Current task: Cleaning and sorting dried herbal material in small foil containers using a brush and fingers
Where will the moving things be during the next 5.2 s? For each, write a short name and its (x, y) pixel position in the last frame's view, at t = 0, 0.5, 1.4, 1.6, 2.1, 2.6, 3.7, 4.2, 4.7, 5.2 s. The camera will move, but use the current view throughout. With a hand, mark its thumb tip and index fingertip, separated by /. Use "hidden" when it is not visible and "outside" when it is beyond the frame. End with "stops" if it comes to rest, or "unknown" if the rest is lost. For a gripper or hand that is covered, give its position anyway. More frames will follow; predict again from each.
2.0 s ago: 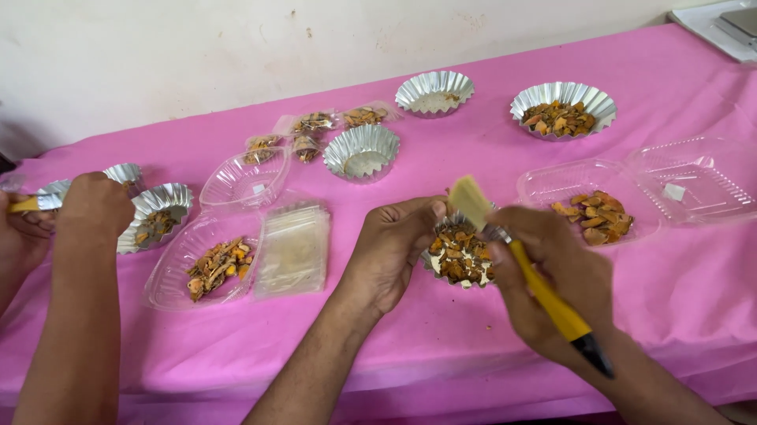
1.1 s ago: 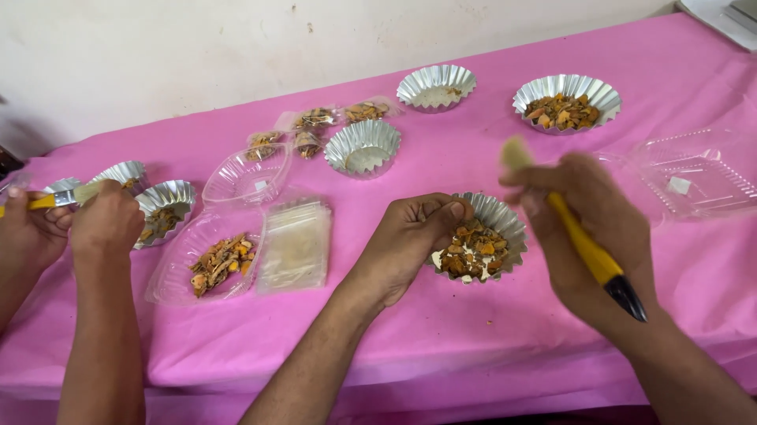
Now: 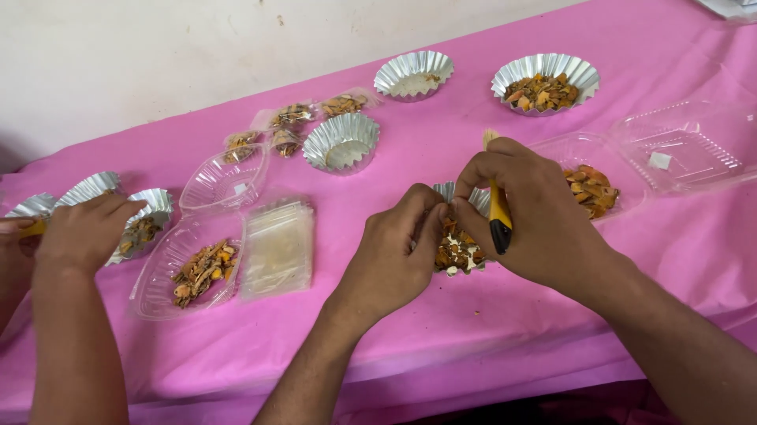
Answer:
yellow-handled paintbrush: (498, 201) (564, 243) (539, 277) (521, 279) (563, 225) (508, 215) (512, 228) (635, 162) (597, 214) (534, 236)
left hand: (440, 212)/(436, 227) (433, 202)/(429, 225) (427, 195)/(435, 207) (431, 200)/(438, 204) (432, 204)/(438, 199) (429, 192)/(443, 215) (448, 225)/(448, 241) (432, 229)/(425, 247) (424, 244)/(431, 243) (436, 209)/(433, 227)
right hand: (456, 204)/(466, 204) (506, 216)/(488, 207) (503, 230)/(487, 221) (494, 236)/(475, 244) (516, 191)/(499, 191) (464, 202)/(460, 206) (471, 212)/(454, 209) (597, 164)/(588, 156) (552, 199)/(533, 197) (474, 231)/(469, 205)

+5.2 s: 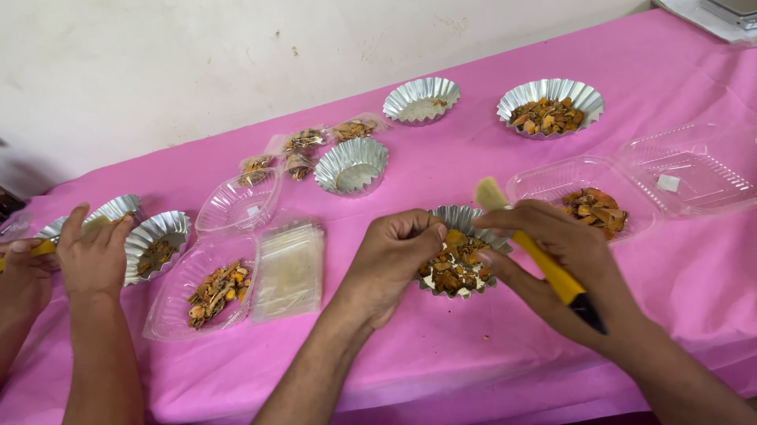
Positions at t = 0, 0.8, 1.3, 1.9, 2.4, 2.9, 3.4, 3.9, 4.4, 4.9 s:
yellow-handled paintbrush: (541, 257) (572, 267) (527, 271) (533, 277) (561, 253) (506, 259) (493, 268) (549, 289) (582, 253) (616, 195)
left hand: (444, 230)/(441, 249) (434, 243)/(425, 263) (432, 234)/(428, 253) (429, 234)/(425, 253) (428, 238)/(425, 255) (443, 258)/(443, 264) (435, 247)/(438, 259) (434, 240)/(431, 256) (434, 243)/(430, 257) (444, 226)/(438, 246)
right hand: (481, 253)/(476, 227) (501, 239)/(513, 229) (477, 255)/(479, 251) (486, 255)/(482, 247) (499, 233)/(503, 225) (467, 236)/(449, 233) (474, 246)/(453, 239) (493, 271)/(488, 256) (510, 220)/(498, 223) (573, 179)/(569, 187)

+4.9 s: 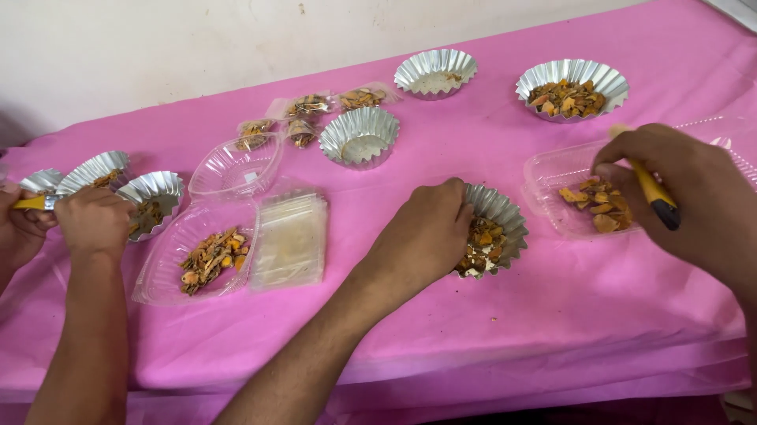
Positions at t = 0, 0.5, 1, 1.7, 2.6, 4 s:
yellow-handled paintbrush: (648, 183) (658, 205) (645, 240) (593, 255) (573, 265) (547, 226)
tan dried herb slice: hidden hidden hidden (462, 203) (457, 202) (455, 219)
left hand: (464, 206)/(455, 227) (445, 230)/(447, 229) (437, 237)/(448, 233) (456, 205)/(463, 210) (452, 204)/(462, 209) (446, 216)/(456, 228)
right hand: (604, 163)/(598, 172) (615, 179)/(591, 161) (585, 207)/(570, 191) (539, 213)/(541, 197) (505, 230)/(505, 246) (465, 218)/(464, 206)

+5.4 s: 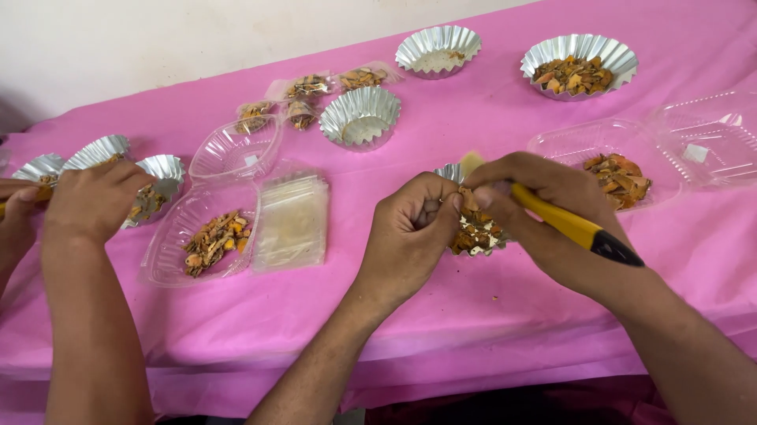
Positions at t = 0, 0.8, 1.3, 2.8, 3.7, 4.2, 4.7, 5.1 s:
yellow-handled paintbrush: (551, 213) (709, 198) (694, 223) (582, 232) (587, 226) (543, 193) (545, 196) (604, 250)
orange dried herb slice: hidden hidden (476, 181) (462, 183) (461, 185) (466, 190) (473, 196) (451, 190)
left hand: (458, 198)/(461, 215) (463, 210)/(453, 221) (466, 192)/(458, 212) (463, 195)/(472, 207) (456, 195)/(473, 201) (474, 209)/(484, 193) (456, 191)/(452, 211) (436, 186)/(431, 209)
right hand: (479, 193)/(467, 189) (643, 150)/(628, 159) (618, 179)/(622, 156) (541, 215)/(525, 216) (547, 208)/(528, 212) (491, 190)/(490, 199) (500, 183)/(496, 191) (542, 231)/(530, 221)

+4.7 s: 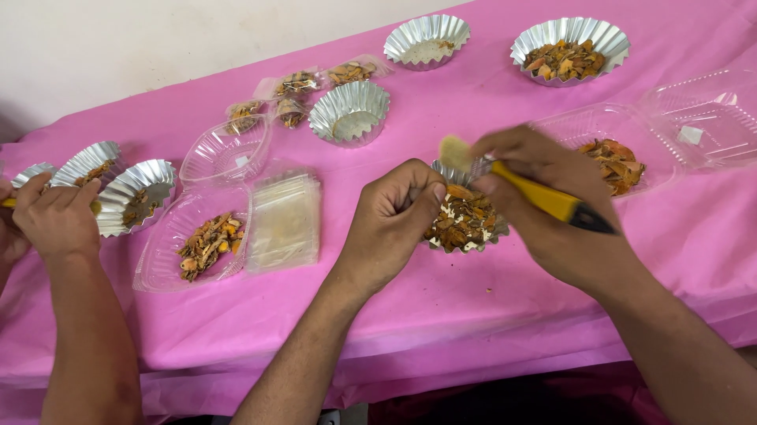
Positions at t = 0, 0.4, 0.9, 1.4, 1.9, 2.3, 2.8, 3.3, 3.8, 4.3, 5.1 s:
yellow-handled paintbrush: (529, 189) (589, 242) (561, 240) (532, 230) (557, 186) (625, 142) (659, 143) (618, 186) (491, 193) (491, 187) (506, 183)
orange dried herb slice: (458, 191) (436, 186) (424, 183) (425, 184) (434, 185) (548, 133) hidden hidden hidden hidden hidden
yellow-orange dried herb chunk: hidden hidden hidden hidden hidden hidden hidden hidden (452, 219) (450, 207) (454, 203)
left hand: (440, 187)/(437, 208) (421, 182)/(416, 207) (415, 182)/(407, 203) (414, 181)/(412, 204) (422, 180)/(430, 200) (436, 200)/(439, 206) (416, 234)/(428, 238) (445, 213)/(441, 225) (447, 210)/(441, 226) (440, 198)/(433, 219) (437, 206)/(431, 218)
right hand: (482, 178)/(479, 186) (527, 224)/(515, 215) (509, 232)/(496, 207) (497, 224)/(479, 212) (505, 174)/(486, 177) (560, 147)/(558, 138) (607, 147)/(603, 138) (568, 190)/(553, 178) (457, 209)/(450, 203) (461, 198)/(448, 196) (462, 189)/(454, 196)

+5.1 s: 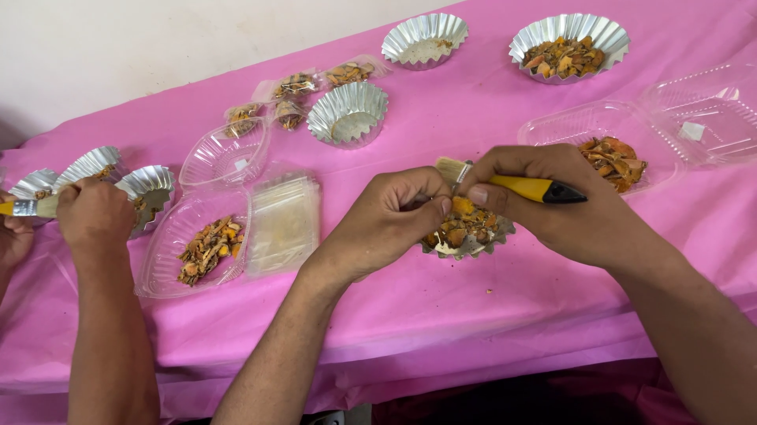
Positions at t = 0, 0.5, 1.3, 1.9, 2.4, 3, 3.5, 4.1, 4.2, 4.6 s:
yellow-handled paintbrush: (515, 184) (540, 261) (575, 224) (543, 263) (541, 238) (540, 258) (536, 281) (531, 270) (556, 277) (537, 276)
yellow-orange dried herb chunk: (461, 205) (438, 187) (441, 184) (437, 184) (436, 186) (434, 190) (434, 186) (440, 191) (440, 193) (432, 194)
left hand: (444, 207)/(438, 221) (428, 197)/(416, 206) (430, 194)/(411, 205) (426, 200)/(418, 208) (425, 199)/(414, 208) (426, 198)/(414, 207) (422, 202)/(411, 208) (431, 212)/(417, 217) stops
right hand: (470, 190)/(461, 198) (514, 257)/(487, 226) (521, 217)/(507, 189) (504, 251)/(483, 235) (505, 233)/(490, 213) (503, 241)/(493, 215) (506, 250)/(483, 243) (507, 248)/(489, 239) (517, 251)/(499, 242) (501, 249)/(481, 238)

